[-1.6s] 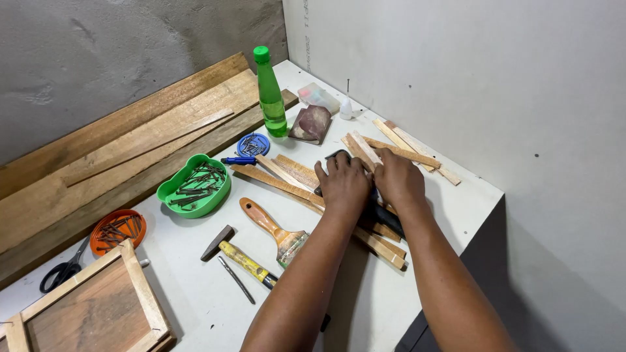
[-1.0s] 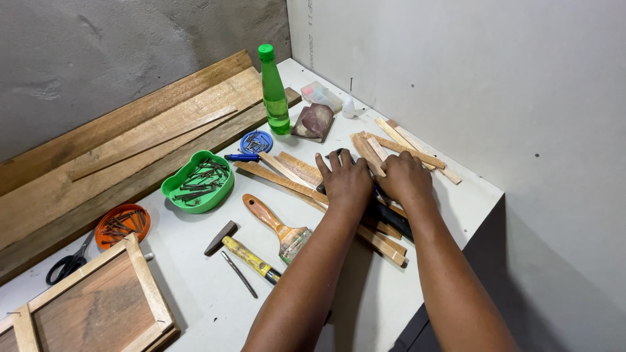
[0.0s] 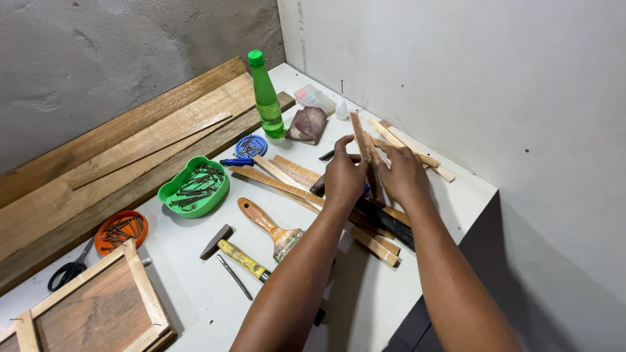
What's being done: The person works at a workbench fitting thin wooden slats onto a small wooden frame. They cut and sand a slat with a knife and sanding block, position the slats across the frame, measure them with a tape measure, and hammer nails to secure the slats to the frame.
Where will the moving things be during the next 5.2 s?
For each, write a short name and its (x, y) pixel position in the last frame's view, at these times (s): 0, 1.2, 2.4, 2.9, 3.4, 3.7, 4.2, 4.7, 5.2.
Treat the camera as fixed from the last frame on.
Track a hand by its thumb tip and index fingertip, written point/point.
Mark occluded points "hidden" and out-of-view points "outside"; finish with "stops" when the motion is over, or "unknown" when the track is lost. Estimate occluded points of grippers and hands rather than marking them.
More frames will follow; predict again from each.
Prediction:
short thin wooden slat: (364, 152) (356, 152) outside outside outside outside outside stops
left hand: (367, 161)/(351, 139) (355, 158)/(351, 141) (89, 323)/(77, 295) outside outside outside outside outside outside
right hand: (380, 162)/(385, 146) (366, 161)/(359, 157) (107, 313)/(103, 289) outside outside outside outside outside outside

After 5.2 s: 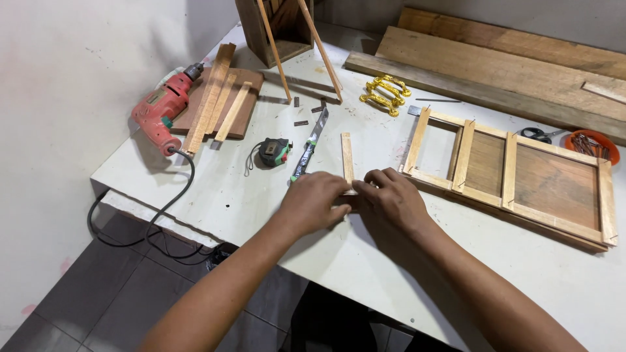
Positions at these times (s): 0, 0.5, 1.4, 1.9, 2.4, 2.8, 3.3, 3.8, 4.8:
short thin wooden slat: (348, 174) (346, 167) (345, 168) (347, 164) (348, 155) (348, 160) (347, 158) stops
folded maroon sandpaper: (350, 199) (347, 198) (348, 190) (352, 187) (347, 180) (346, 148) (346, 180) (342, 138) (341, 132)
left hand: (349, 210)/(347, 190) (348, 208)/(344, 188) (350, 224)/(340, 181) (353, 217)/(343, 180) (348, 195)/(343, 151) (350, 201)/(337, 144) (347, 194)/(332, 145) (347, 202)/(333, 137) (348, 197)/(333, 135)
right hand: (361, 200)/(354, 185) (360, 206)/(353, 187) (357, 194)/(351, 179) (357, 199)/(353, 186) (357, 192)/(353, 175) (358, 161)/(352, 149) (357, 189)/(354, 181) (353, 150)/(351, 144) (352, 145)/(349, 139)

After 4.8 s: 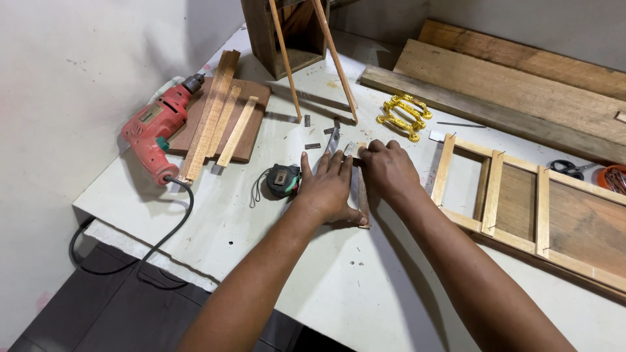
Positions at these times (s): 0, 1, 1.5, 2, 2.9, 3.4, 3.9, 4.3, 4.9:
folded maroon sandpaper: (356, 154) (356, 150) (363, 207) (355, 149) (358, 195) (358, 211) (358, 196) (358, 205) (360, 185)
left hand: (362, 227)/(347, 155) (362, 226)/(346, 157) (358, 215)/(350, 158) (363, 223)/(348, 156) (343, 172)/(359, 168) (346, 173)/(361, 167) (345, 172)/(361, 168) (344, 171)/(362, 166) (346, 175)/(356, 175)
right hand: (367, 166)/(363, 159) (362, 159)/(362, 152) (369, 215)/(364, 201) (366, 159)/(360, 152) (367, 203)/(363, 192) (378, 222)/(364, 204) (371, 203)/(364, 189) (375, 217)/(368, 201) (366, 191)/(365, 181)

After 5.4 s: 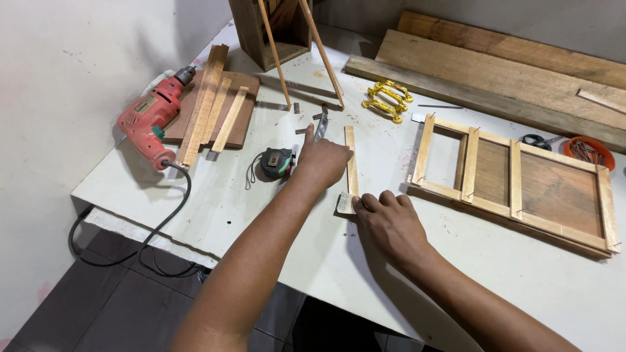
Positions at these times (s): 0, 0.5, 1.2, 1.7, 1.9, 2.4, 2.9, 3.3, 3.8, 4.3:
folded maroon sandpaper: (349, 204) (351, 165) (352, 166) (348, 198) (348, 205) (353, 163) (346, 196) (354, 160) (367, 187) (375, 194)
left hand: (333, 155)/(349, 154) (339, 154)/(344, 160) (338, 158)/(342, 160) (333, 154)/(346, 153) (333, 155)/(346, 154) (337, 156)/(342, 160) (335, 155)/(342, 159) (335, 157)/(340, 161) (340, 161)/(348, 156) (362, 184)/(343, 185)
right hand: (366, 220)/(359, 200) (353, 172)/(356, 169) (355, 179)/(358, 176) (368, 210)/(355, 192) (366, 216)/(355, 199) (357, 177)/(359, 174) (364, 208)/(354, 191) (353, 171)/(356, 169) (391, 201)/(377, 181) (395, 208)/(389, 185)

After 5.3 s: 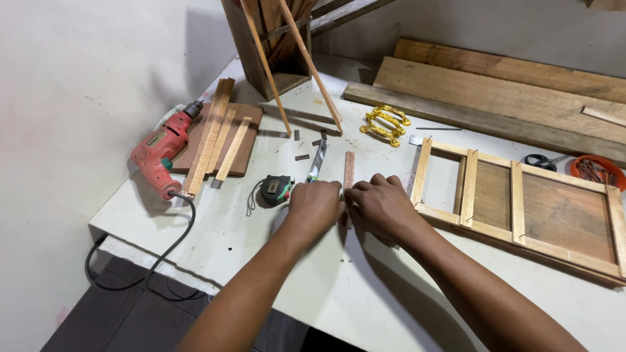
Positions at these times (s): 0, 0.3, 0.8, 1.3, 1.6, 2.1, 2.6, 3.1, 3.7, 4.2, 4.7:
folded maroon sandpaper: (377, 223) (380, 227) (386, 235) (392, 242) (392, 242) (392, 242) (392, 242) (392, 242) (381, 229) (355, 222) (351, 184)
knife with green and black handle: (314, 174) (316, 182) (312, 180) (421, 152) (497, 154) (501, 149) (487, 149) (474, 144) stops
left hand: (341, 206)/(333, 199) (313, 207)/(310, 198) (312, 197)/(310, 189) (392, 166)/(396, 147) (455, 155)/(463, 148) (458, 141)/(466, 140) (456, 149)/(462, 138) (397, 195)/(401, 183) (376, 225)/(377, 218) (348, 224)/(350, 181) (349, 227)/(341, 174)
right hand: (349, 206)/(348, 194) (346, 225)/(329, 193) (324, 194)/(316, 172) (422, 157)/(423, 142) (497, 160)/(498, 151) (501, 154)/(500, 148) (494, 158)/(494, 146) (414, 206)/(414, 188) (387, 240)/(395, 232) (360, 223)/(356, 212) (355, 198)/(346, 175)

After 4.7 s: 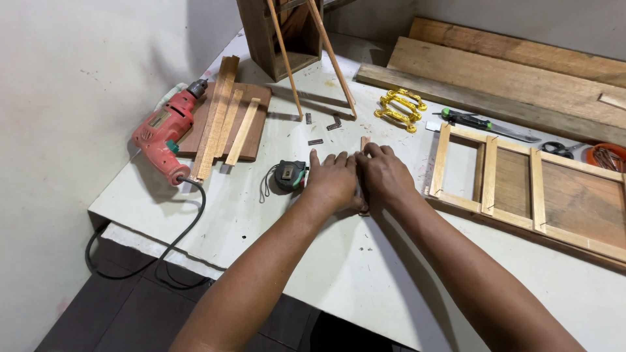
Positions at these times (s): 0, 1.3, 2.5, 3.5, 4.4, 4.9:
folded maroon sandpaper: (361, 164) (360, 174) (363, 199) (357, 199) (359, 196) (357, 203)
left hand: (359, 209)/(350, 154) (359, 206)/(348, 150) (360, 204)/(363, 154) (343, 163)/(359, 165) (344, 166)/(363, 164) (342, 166)/(356, 164)
right hand: (366, 179)/(356, 155) (371, 181)/(362, 166) (371, 206)/(365, 193) (365, 208)/(360, 194) (366, 208)/(367, 196) (371, 217)/(364, 199)

